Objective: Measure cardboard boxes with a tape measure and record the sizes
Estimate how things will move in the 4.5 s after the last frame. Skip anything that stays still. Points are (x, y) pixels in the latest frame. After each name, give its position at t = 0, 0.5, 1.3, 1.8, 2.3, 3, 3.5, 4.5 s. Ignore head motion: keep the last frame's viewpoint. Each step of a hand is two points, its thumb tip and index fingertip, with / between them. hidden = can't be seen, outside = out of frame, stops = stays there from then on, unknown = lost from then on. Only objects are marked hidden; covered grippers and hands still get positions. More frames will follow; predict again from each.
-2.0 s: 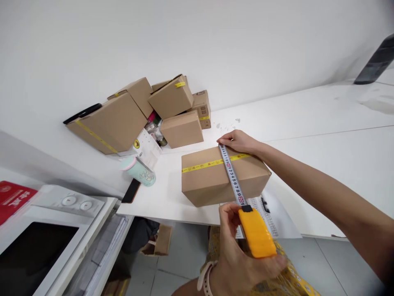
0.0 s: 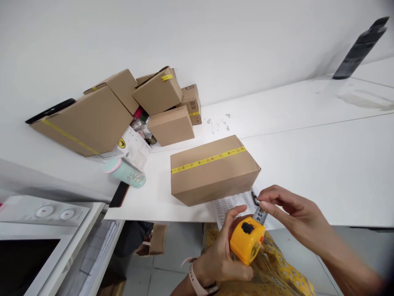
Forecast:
yellow tape measure: (247, 239) (222, 232) (159, 187) (175, 152) (186, 149) stops
cardboard box with yellow tape stripe: (214, 169) (214, 169) (203, 162) (203, 155) stops
black and clear pen: (255, 197) (255, 197) (255, 197) (255, 197) (259, 174) (288, 173) (282, 169) (273, 171)
left hand: (264, 294)/(247, 210) (234, 265)/(223, 210) (161, 196)/(160, 176) (185, 158)/(174, 139) (195, 153)/(179, 136) (271, 212)/(258, 190) unknown
right hand: (260, 204)/(259, 204) (247, 217)/(237, 210) (234, 156)/(233, 145) (242, 164)/(247, 167) (258, 169)/(252, 168) (255, 172)/(255, 177) (256, 176)/(262, 182) (254, 177)/(260, 183)

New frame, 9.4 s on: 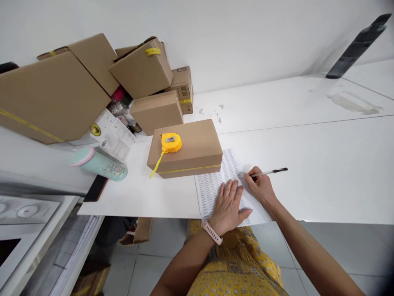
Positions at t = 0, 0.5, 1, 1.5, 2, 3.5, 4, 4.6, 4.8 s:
yellow tape measure: (172, 142) (172, 142) (172, 142) (196, 170) (190, 177) (140, 146) (140, 146) (173, 204) (204, 207)
black and clear pen: (266, 173) (256, 188) (241, 208) stops
right hand: (244, 174)/(249, 178) (245, 175)/(240, 170) (250, 168)/(241, 160) (237, 169)/(226, 169) (200, 181)/(211, 187) (211, 135)/(216, 140) (211, 135)/(216, 140) (205, 111)/(212, 113) (185, 120)/(193, 122)

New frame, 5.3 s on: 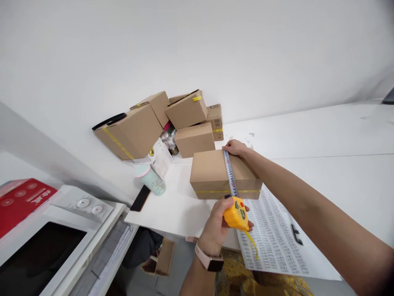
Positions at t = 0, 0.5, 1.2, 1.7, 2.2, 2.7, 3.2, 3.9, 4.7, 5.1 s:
yellow tape measure: (236, 214) (241, 217) (233, 220) (194, 204) (185, 196) (244, 246) (250, 236) (243, 245) (251, 252) (266, 249)
cardboard box with yellow tape stripe: (225, 174) (225, 174) (225, 174) (225, 174) (233, 179) (233, 177) stops
left hand: (232, 200)/(241, 205) (238, 202)/(244, 205) (236, 215)/(234, 206) (197, 202)/(191, 192) (181, 190)/(184, 184) (243, 236)/(246, 224) (256, 224)/(260, 222) (240, 229)/(253, 226) (271, 276)/(248, 215) (291, 279)/(245, 205)
right hand: (223, 149)/(225, 151) (223, 149)/(225, 151) (226, 139)/(228, 144) (265, 187)/(259, 184) (272, 183)/(267, 170) (264, 159)/(263, 153) (237, 143)/(234, 147) (234, 152)/(236, 152) (247, 135)/(247, 138) (273, 230)/(265, 231)

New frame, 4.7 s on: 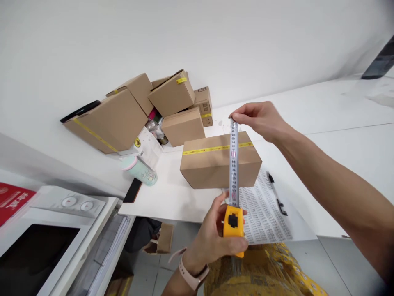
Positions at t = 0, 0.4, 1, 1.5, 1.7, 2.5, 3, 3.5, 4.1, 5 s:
yellow tape measure: (233, 228) (248, 223) (241, 201) (237, 203) stops
black and clear pen: (276, 194) (276, 194) (284, 188) (312, 187) (310, 185) (305, 183) stops
left hand: (249, 246)/(233, 195) (268, 245)/(231, 186) (244, 210)/(247, 196) (295, 228)/(280, 201) (295, 225)/(280, 200) (288, 219)/(280, 200) (289, 220)/(280, 200) unknown
right hand: (230, 117)/(231, 120) (255, 206)/(248, 207) (277, 182)/(272, 179) (298, 173)/(283, 179) (275, 183)/(274, 184) (275, 184)/(283, 191) stops

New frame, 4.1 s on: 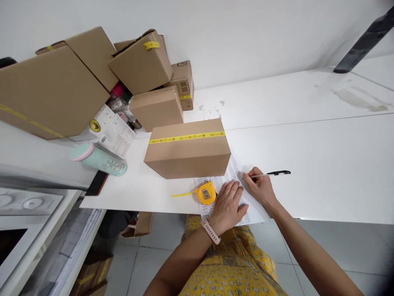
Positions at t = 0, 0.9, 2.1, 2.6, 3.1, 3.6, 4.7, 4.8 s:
yellow tape measure: (206, 193) (206, 193) (206, 193) (206, 193) (206, 193) (209, 190) (173, 197) (159, 190)
black and clear pen: (267, 174) (267, 174) (268, 173) (268, 173) (268, 173) (258, 185) (252, 197) (252, 197)
right hand: (243, 174)/(249, 180) (243, 174)/(250, 180) (245, 174)/(250, 179) (245, 173)/(251, 179) (245, 173)/(251, 179) (256, 177)/(244, 171) (254, 153)/(253, 166) (261, 113)/(258, 130)

